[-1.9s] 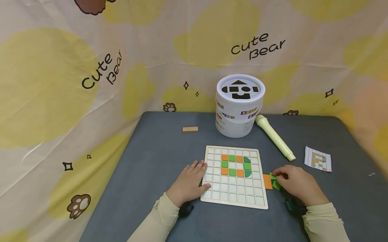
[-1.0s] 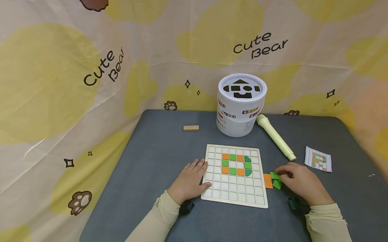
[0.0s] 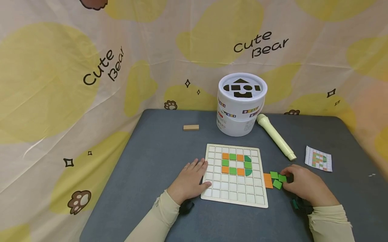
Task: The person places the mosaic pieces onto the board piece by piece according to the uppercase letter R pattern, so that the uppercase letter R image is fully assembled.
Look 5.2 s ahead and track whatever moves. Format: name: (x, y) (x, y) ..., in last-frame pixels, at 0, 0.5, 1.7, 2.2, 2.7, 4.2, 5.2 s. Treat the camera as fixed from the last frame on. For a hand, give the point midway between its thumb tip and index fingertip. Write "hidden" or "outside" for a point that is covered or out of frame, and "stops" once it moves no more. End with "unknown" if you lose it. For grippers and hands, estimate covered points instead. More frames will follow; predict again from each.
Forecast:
green square mosaic tile: (283, 179) (277, 172) (225, 178) stops
orange square mosaic tile: hidden hidden (298, 189) hidden hidden (278, 180) (235, 180)
right hand: (281, 180) (272, 175) (243, 178) (279, 174) (272, 178) (272, 183) (232, 186)

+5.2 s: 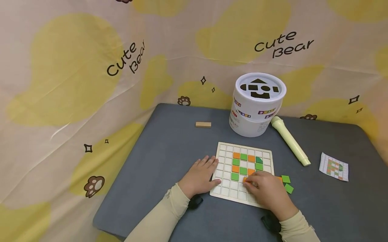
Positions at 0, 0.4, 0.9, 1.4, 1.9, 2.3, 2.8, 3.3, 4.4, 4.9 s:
orange square mosaic tile: (279, 179) (279, 179) (279, 179) (279, 179) (278, 179) (280, 179) (254, 180) (236, 185) stops
right hand: (242, 185) (241, 186) (254, 180) (293, 178) (275, 181) (275, 180) (253, 181) (234, 186) (259, 176) (279, 178)

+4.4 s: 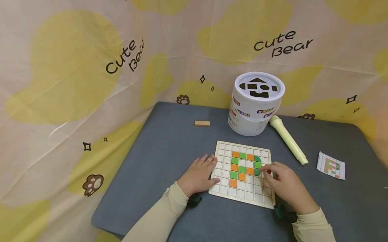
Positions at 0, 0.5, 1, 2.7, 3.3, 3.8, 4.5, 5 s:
green square mosaic tile: hidden (283, 176) (279, 174) (233, 191) stops
green square mosaic tile: (287, 186) (287, 186) (287, 186) (287, 186) (287, 186) (270, 178) (250, 186) (250, 186)
right hand: (257, 174) (277, 177) (272, 174) (240, 189) (282, 187) (267, 182) (248, 191) (262, 181)

